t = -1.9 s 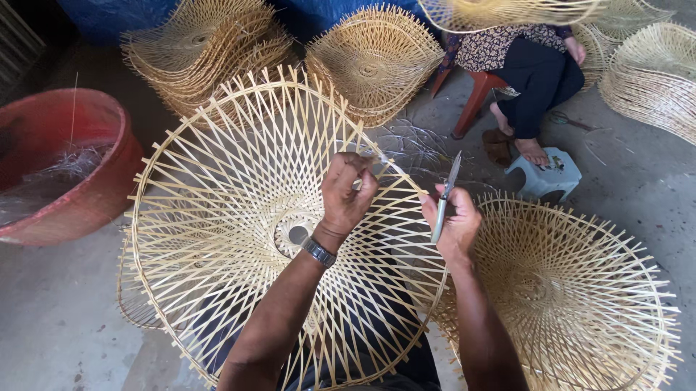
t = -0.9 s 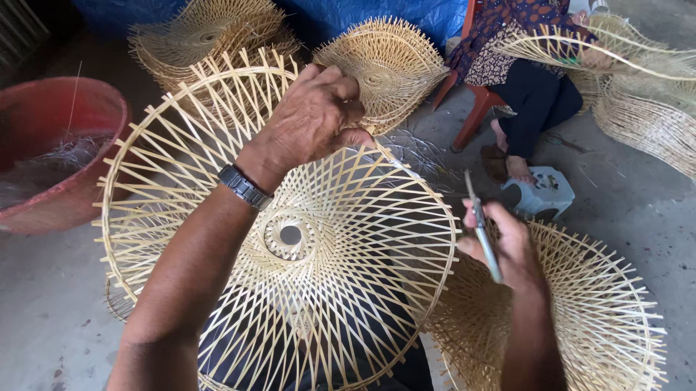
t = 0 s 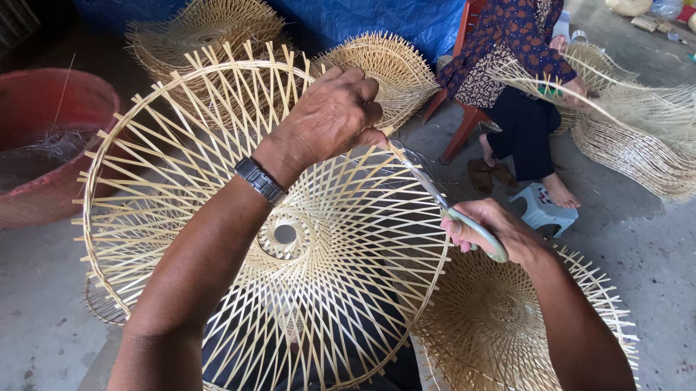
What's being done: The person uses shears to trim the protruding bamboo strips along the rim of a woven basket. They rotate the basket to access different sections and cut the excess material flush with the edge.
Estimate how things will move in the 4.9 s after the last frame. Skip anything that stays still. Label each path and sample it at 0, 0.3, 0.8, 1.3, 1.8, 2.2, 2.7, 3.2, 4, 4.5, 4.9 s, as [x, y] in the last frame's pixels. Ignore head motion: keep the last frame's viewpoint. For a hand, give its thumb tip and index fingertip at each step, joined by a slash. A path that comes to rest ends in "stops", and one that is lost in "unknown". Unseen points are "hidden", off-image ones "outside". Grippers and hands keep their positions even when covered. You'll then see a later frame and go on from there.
shears with pale green handles: [451, 212] [454, 211] [450, 210] [449, 209] [449, 212] [446, 214] [447, 213] [444, 212] [438, 222] [440, 227] [441, 216]
right hand: [447, 226]/[450, 234] [456, 225]/[446, 232] [454, 221]/[442, 231] [448, 220]/[445, 231] [441, 225]/[446, 235] [444, 229]/[439, 236] [444, 227]/[439, 236] [436, 227]/[439, 240] [432, 237]/[440, 239] [441, 240]/[435, 245] [440, 226]/[435, 238]

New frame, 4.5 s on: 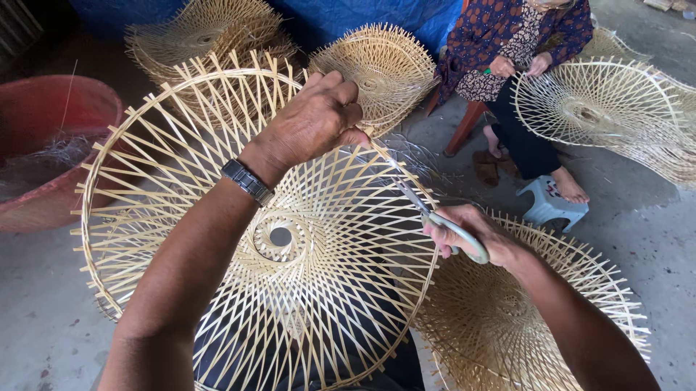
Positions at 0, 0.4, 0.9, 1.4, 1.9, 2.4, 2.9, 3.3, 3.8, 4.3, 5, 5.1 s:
shears with pale green handles: [436, 218] [436, 207] [437, 205] [432, 203] [432, 203] [434, 203] [439, 207] [472, 187] [446, 187] stops
left hand: [366, 149]/[353, 124] [364, 150]/[353, 124] [366, 150]/[356, 125] [366, 151]/[355, 126] [366, 150]/[358, 125] [365, 150]/[358, 125] [364, 149]/[353, 125] [363, 146]/[350, 121] [384, 181]/[366, 127] [372, 165]/[369, 163] [377, 165]/[378, 157] [375, 165]/[378, 161]
right hand: [436, 232]/[431, 237] [435, 218]/[431, 230] [437, 216]/[430, 225] [431, 216]/[430, 224] [425, 215]/[437, 229] [427, 219]/[435, 228] [432, 222]/[442, 229] [441, 208]/[448, 188] [420, 190]/[432, 178] stops

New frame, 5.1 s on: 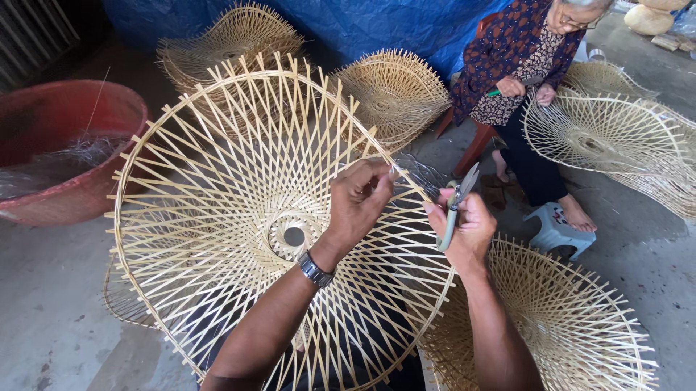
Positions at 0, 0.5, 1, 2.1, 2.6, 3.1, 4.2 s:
shears with pale green handles: [455, 204] [450, 207] [450, 209] [444, 208] [445, 208] [445, 207] [437, 210]
left hand: [389, 180]/[392, 177] [374, 162]/[377, 142] [387, 159]/[362, 167] [387, 166]/[383, 166] [352, 61]/[358, 68] [382, 173]/[374, 174] [382, 165]/[372, 167]

